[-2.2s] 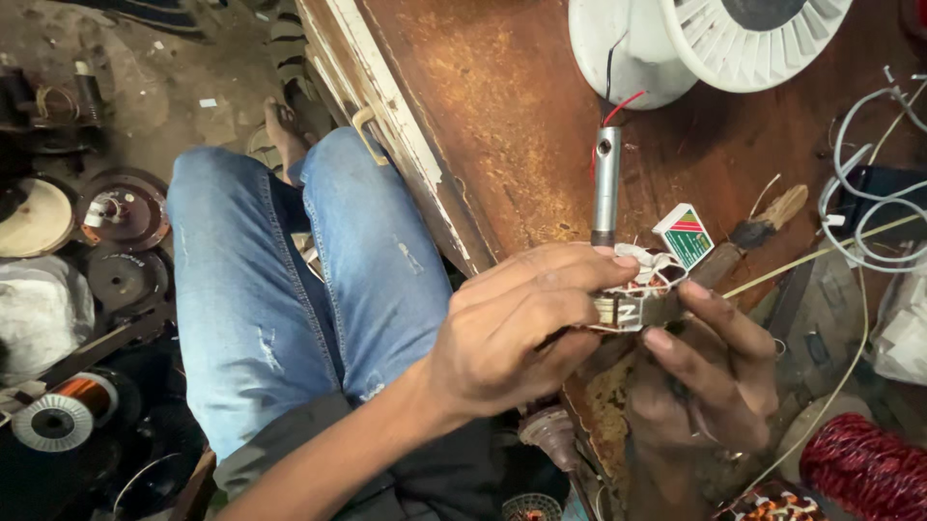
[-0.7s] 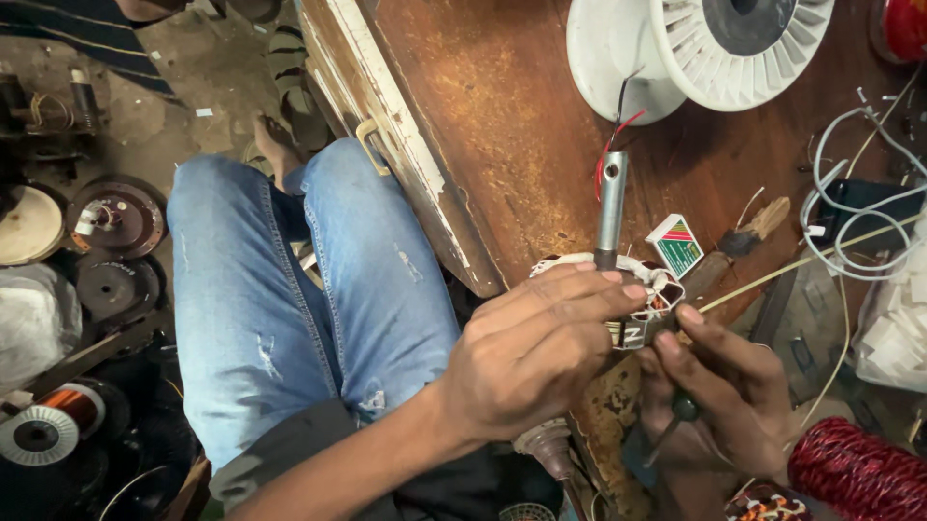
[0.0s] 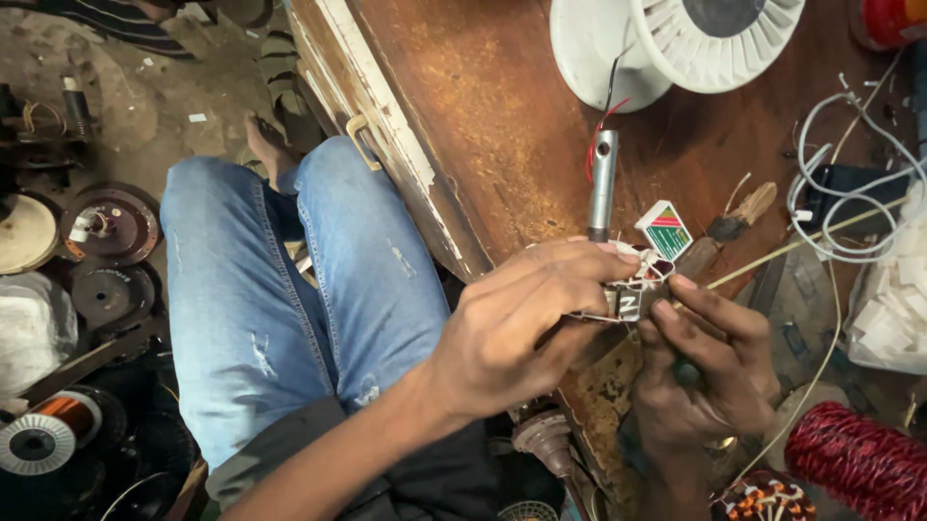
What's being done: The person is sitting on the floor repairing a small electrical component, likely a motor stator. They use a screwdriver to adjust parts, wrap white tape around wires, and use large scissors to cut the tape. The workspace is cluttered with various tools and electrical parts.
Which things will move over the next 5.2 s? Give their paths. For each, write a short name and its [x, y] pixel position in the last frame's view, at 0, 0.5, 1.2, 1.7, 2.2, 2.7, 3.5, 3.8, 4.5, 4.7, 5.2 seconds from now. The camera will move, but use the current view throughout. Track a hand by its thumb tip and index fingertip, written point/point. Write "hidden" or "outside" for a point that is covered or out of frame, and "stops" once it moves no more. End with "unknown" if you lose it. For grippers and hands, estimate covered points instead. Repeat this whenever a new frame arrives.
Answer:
metal motor stator with shaft: [600, 285] [598, 289] [594, 296] [594, 305] [596, 271] [616, 237] [630, 228] [631, 229] [625, 232] [629, 228] [624, 233]
green-handled screwdriver: [685, 376] [666, 397] [635, 409] [633, 424] [665, 343] [704, 291] [667, 312] [667, 317] [646, 324] stops
left hand: [607, 312]/[591, 305] [602, 312]/[590, 317] [576, 333]/[540, 332] [577, 343]/[560, 328] [586, 303]/[614, 251] [608, 270]/[632, 205] [658, 251]/[644, 194] [656, 249]/[644, 196] [657, 258]/[638, 201] stops
right hand: [644, 313]/[660, 312] [640, 321]/[660, 321] [606, 343]/[626, 336] [609, 350]/[632, 348] [629, 284]/[649, 278] [649, 241]/[668, 235] [659, 334]/[678, 284] [648, 337]/[671, 294] [626, 320]/[659, 292] [632, 331]/[665, 302] [626, 316]/[652, 290]

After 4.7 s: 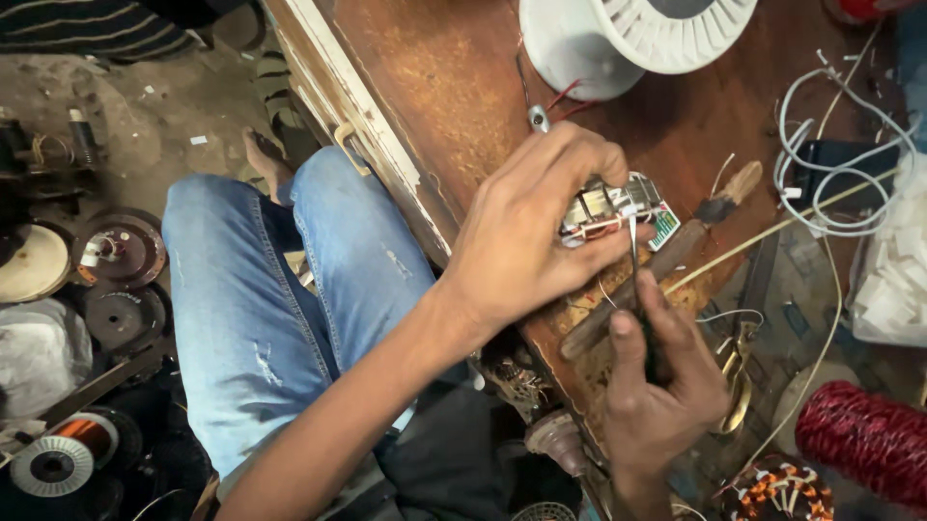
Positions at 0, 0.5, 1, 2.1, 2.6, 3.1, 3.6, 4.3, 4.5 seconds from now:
metal motor stator with shaft: [601, 208] [596, 212] [598, 213] [593, 211] [628, 223] [605, 185] [609, 190] [658, 177] [672, 170]
green-handled screwdriver: [640, 304] [631, 307] [626, 304] [614, 306] [735, 334] [724, 353] [704, 389] stops
left hand: [637, 234]/[608, 178] [632, 237]/[605, 179] [635, 239]/[606, 183] [622, 233]/[597, 183] [674, 268]/[643, 201] [639, 209]/[619, 153] [631, 211]/[622, 155] [668, 215]/[679, 128] [672, 218]/[691, 145]
right hand: [620, 314]/[650, 283] [612, 299]/[634, 271] [606, 299]/[630, 273] [596, 294]/[616, 270] [722, 334]/[751, 311] [666, 206]/[680, 179] [659, 226]/[664, 183] [706, 199]/[718, 148] [720, 201]/[729, 168]

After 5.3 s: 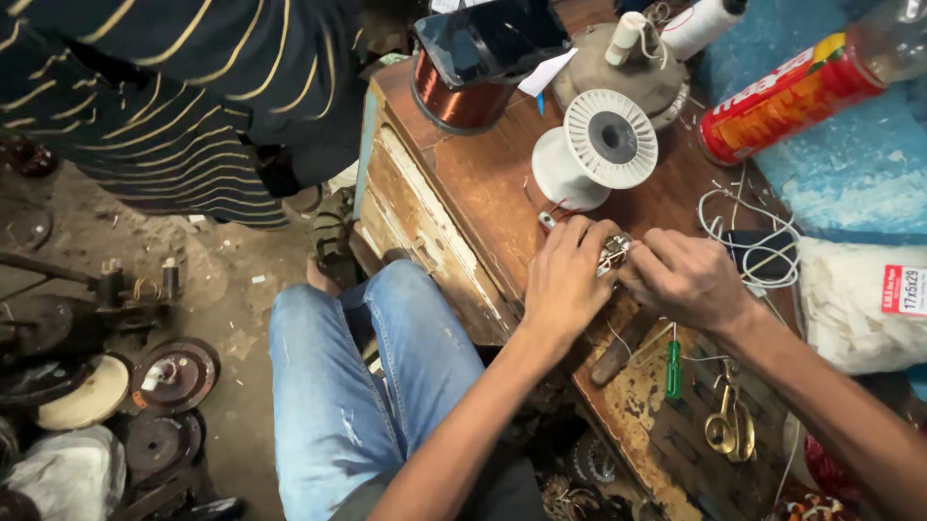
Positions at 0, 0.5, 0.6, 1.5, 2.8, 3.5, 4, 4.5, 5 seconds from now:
metal motor stator with shaft: [608, 253] [604, 253] [606, 251] [601, 252] [566, 261] [566, 261] [566, 261] [566, 261] [552, 267]
small white insulation paper piece: hidden hidden [626, 245] [641, 298] [557, 340] [573, 296] [578, 303] [578, 306] [601, 310]
left hand: [611, 267]/[616, 227] [614, 275]/[613, 228] [611, 274]/[610, 228] [610, 287]/[601, 242] [546, 336]/[547, 318] [561, 303]/[564, 286] [567, 310]/[570, 293] [569, 308]/[568, 298] [543, 274]/[534, 225]
right hand: [625, 266]/[643, 253] [646, 263]/[651, 240] [639, 264]/[644, 241] [648, 309]/[656, 297] [570, 345]/[573, 334] [570, 309]/[582, 287] [577, 310]/[587, 296] [580, 310]/[589, 300] [611, 315]/[613, 299]

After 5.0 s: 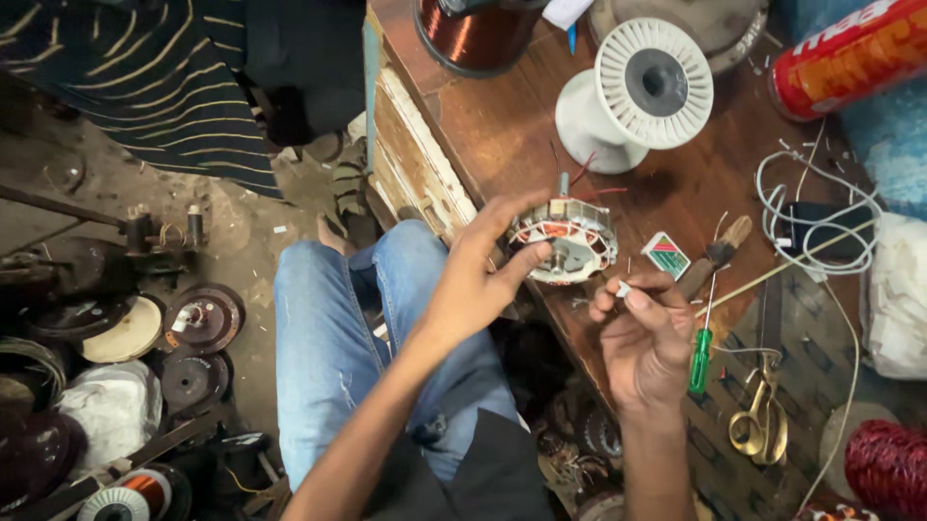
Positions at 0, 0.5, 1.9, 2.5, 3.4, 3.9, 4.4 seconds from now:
metal motor stator with shaft: [563, 240] [579, 238] [636, 248] [604, 251] [606, 239] stops
small white insulation paper piece: [623, 289] [648, 278] [685, 237] [635, 283] [632, 284] [631, 281] [622, 268]
left hand: [553, 247]/[548, 187] [589, 260]/[575, 210] [627, 271]/[651, 199] [616, 288]/[617, 227] [592, 271]/[612, 252] [596, 277]/[608, 257] [601, 264]/[613, 244]
right hand: [633, 296]/[638, 278] [651, 295]/[659, 270] [680, 245]/[693, 232] [645, 281]/[651, 276] [637, 279]/[649, 283] [633, 273]/[645, 280] [625, 260]/[636, 258]

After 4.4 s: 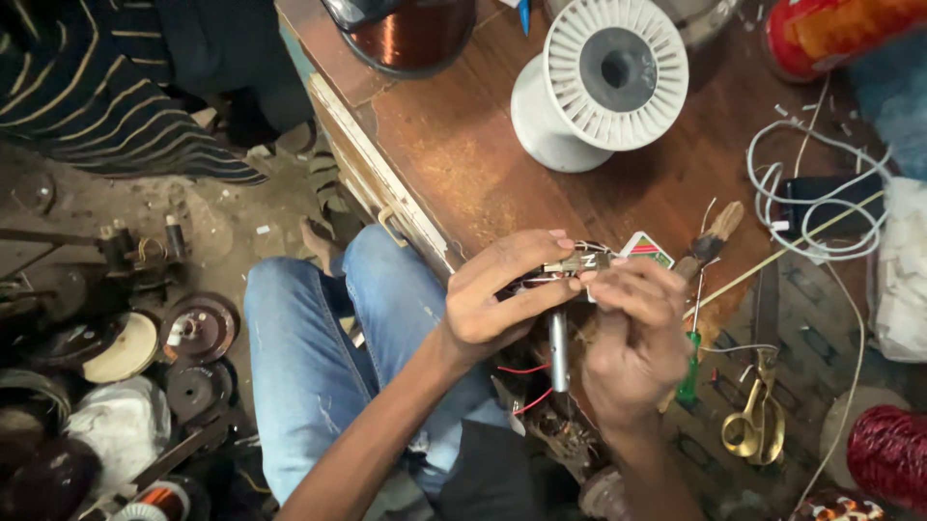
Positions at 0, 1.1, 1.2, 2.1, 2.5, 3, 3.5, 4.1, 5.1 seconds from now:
small white insulation paper piece: [591, 295] [591, 298] [591, 300] [584, 294] [582, 291] [589, 288] [581, 294] [575, 291] [572, 298]
left hand: [567, 292]/[577, 274] [568, 307]/[578, 293] [567, 308]/[577, 293] [566, 309]/[567, 297] [564, 319]/[560, 298] [559, 315]/[556, 300] [559, 314]/[552, 308] [546, 314]/[541, 307] [545, 323]/[540, 321]
right hand: [596, 284]/[606, 286] [599, 306]/[597, 301] [598, 305]/[596, 301] [604, 323]/[589, 290] [586, 312]/[582, 289] [596, 308]/[585, 288] [604, 321]/[585, 299] [596, 307]/[585, 299] [593, 325]/[580, 311]

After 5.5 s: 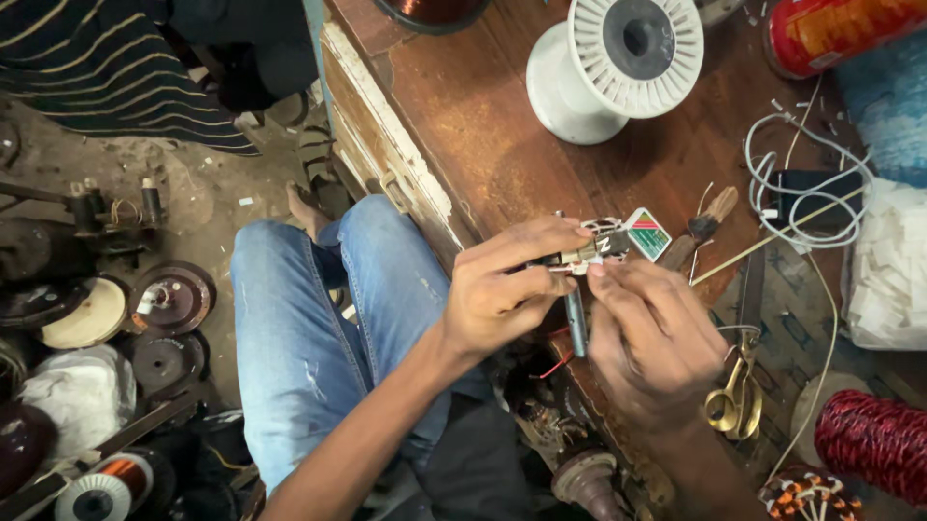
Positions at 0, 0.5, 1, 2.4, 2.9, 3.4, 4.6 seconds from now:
left hand: [559, 285]/[564, 279] [563, 283]/[564, 275] [565, 277]/[561, 274] [569, 280]/[565, 274] [559, 285]/[562, 279] [564, 284]/[564, 276] [576, 273]/[569, 272]
right hand: [608, 282]/[601, 268] [609, 270]/[611, 255] [603, 271]/[609, 258] [599, 269]/[610, 259] [600, 275]/[614, 256] [602, 276]/[615, 261] [625, 269]/[616, 257]

